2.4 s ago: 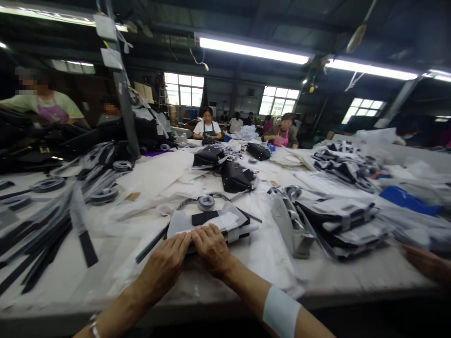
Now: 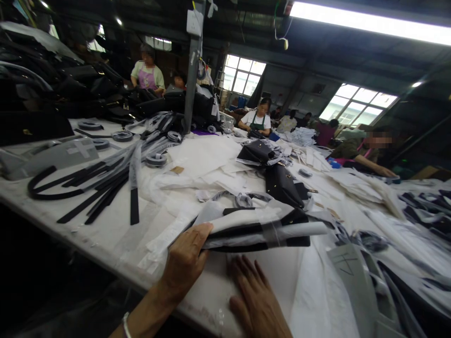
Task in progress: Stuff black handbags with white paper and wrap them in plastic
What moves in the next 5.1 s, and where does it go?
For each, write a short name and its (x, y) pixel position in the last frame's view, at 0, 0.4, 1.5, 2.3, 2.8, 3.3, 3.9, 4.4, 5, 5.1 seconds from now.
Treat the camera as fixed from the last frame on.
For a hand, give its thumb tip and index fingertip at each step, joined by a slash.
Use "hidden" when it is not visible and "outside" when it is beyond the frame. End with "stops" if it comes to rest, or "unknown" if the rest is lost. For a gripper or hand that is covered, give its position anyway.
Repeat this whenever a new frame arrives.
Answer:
black handbag wrapped in white paper: (250, 232) (259, 257) (245, 253) (245, 254) (250, 251) (254, 255) (256, 256) stops
narrow translucent wrapping strip: hidden hidden (227, 209) (227, 207) (237, 223) (232, 254) (236, 263) (238, 266) (237, 259) (236, 258)
left hand: (201, 243)/(213, 227) (221, 274)/(233, 258) (221, 273)/(230, 260) (220, 274)/(229, 260) (223, 270)/(234, 255) (222, 267)/(230, 251) (225, 269)/(233, 257) (230, 276)/(241, 264) stops
right hand: (234, 288)/(231, 258) (245, 299)/(231, 293) (233, 215)/(230, 215) (233, 212)/(235, 210) (237, 221)/(242, 220) (231, 251)/(235, 255) (247, 307)/(249, 297) (247, 320)/(239, 326) (245, 310)/(232, 318) (243, 292)/(231, 284)

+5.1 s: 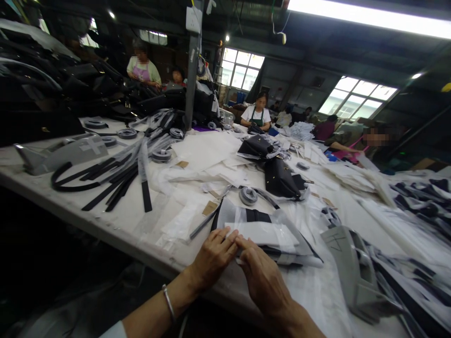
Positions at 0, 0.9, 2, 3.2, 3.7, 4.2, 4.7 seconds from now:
piece of clear tape: hidden hidden hidden hidden (391, 281) (364, 281) (334, 280)
left hand: (235, 250)/(243, 240) (239, 246)/(241, 247) (235, 234)/(239, 238) (242, 255)/(248, 242) (240, 255)/(249, 243) (241, 252)/(250, 243) (236, 252)/(248, 243)
right hand: (246, 259)/(236, 253) (252, 275)/(241, 287) (238, 235)/(240, 237) (388, 279)/(397, 298) (400, 280)/(402, 291) unknown

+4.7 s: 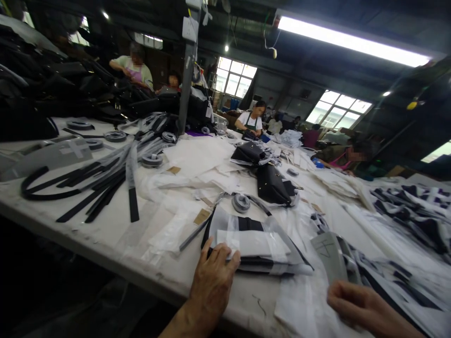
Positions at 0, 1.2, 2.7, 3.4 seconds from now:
black handbag wrapped in white paper: (250, 244) (252, 243) (249, 243) (247, 225)
narrow translucent wrapping strip: (233, 239) (234, 242) (232, 242) (234, 227)
piece of clear tape: (327, 291) (235, 236) (232, 238) hidden
left hand: (230, 265)/(242, 254) (233, 265)/(241, 254) (239, 201)/(238, 195) (243, 191)/(243, 192)
right hand: (315, 294)/(323, 305) (230, 224)/(230, 217) (273, 268)/(254, 279) (255, 227)/(254, 229)

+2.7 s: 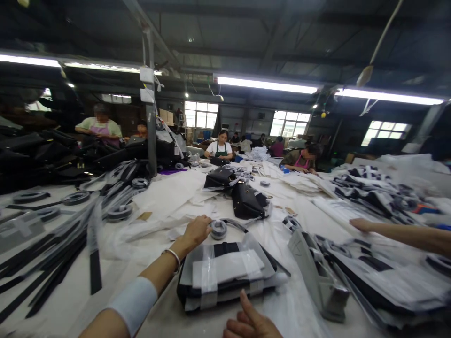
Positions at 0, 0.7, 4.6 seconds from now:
black handbag wrapped in white paper: (225, 269) (227, 251) hidden
black handbag with gold clasp: (249, 201) (249, 201) (219, 286)
narrow translucent wrapping strip: (209, 274) (214, 257) hidden
left hand: (212, 228)/(211, 222) (217, 217)/(218, 218) outside/(216, 331)
right hand: (245, 287)/(235, 309) (233, 250)/(233, 253) (253, 257)/(255, 244)

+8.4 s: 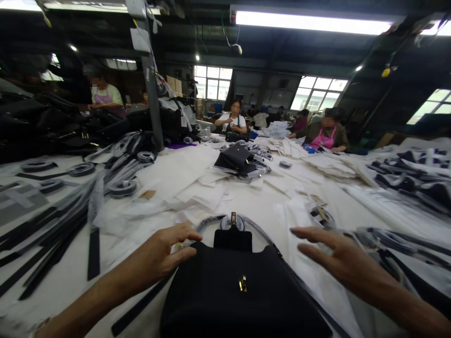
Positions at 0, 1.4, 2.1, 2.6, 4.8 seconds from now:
black handbag with gold clasp: (236, 291) (220, 305) (225, 301) (224, 304) hidden
left hand: (195, 245)/(202, 238) (183, 321)/(211, 288) (205, 335)/(221, 300) outside/(220, 310) unknown
right hand: (300, 237)/(293, 226) outside/(233, 288) outside/(226, 300) outside/(223, 292) (161, 205)/(156, 200)

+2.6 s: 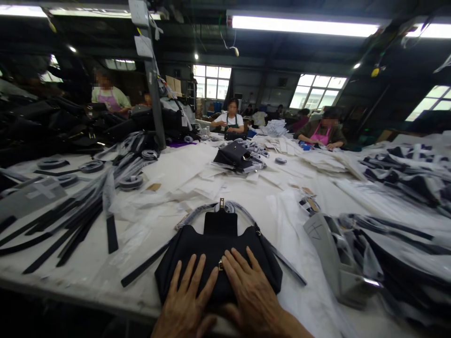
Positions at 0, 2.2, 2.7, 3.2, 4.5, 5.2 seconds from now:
black handbag with gold clasp: (220, 265) hidden hidden hidden (205, 274) (207, 278)
translucent white paper sheet: hidden (168, 173) (173, 179) (231, 205) (230, 233) (221, 249)
right hand: (224, 298)/(219, 260) (166, 195)/(161, 191) (181, 169)/(180, 169) (254, 222)/(251, 223) (231, 260)/(225, 263) (224, 279)/(216, 285)

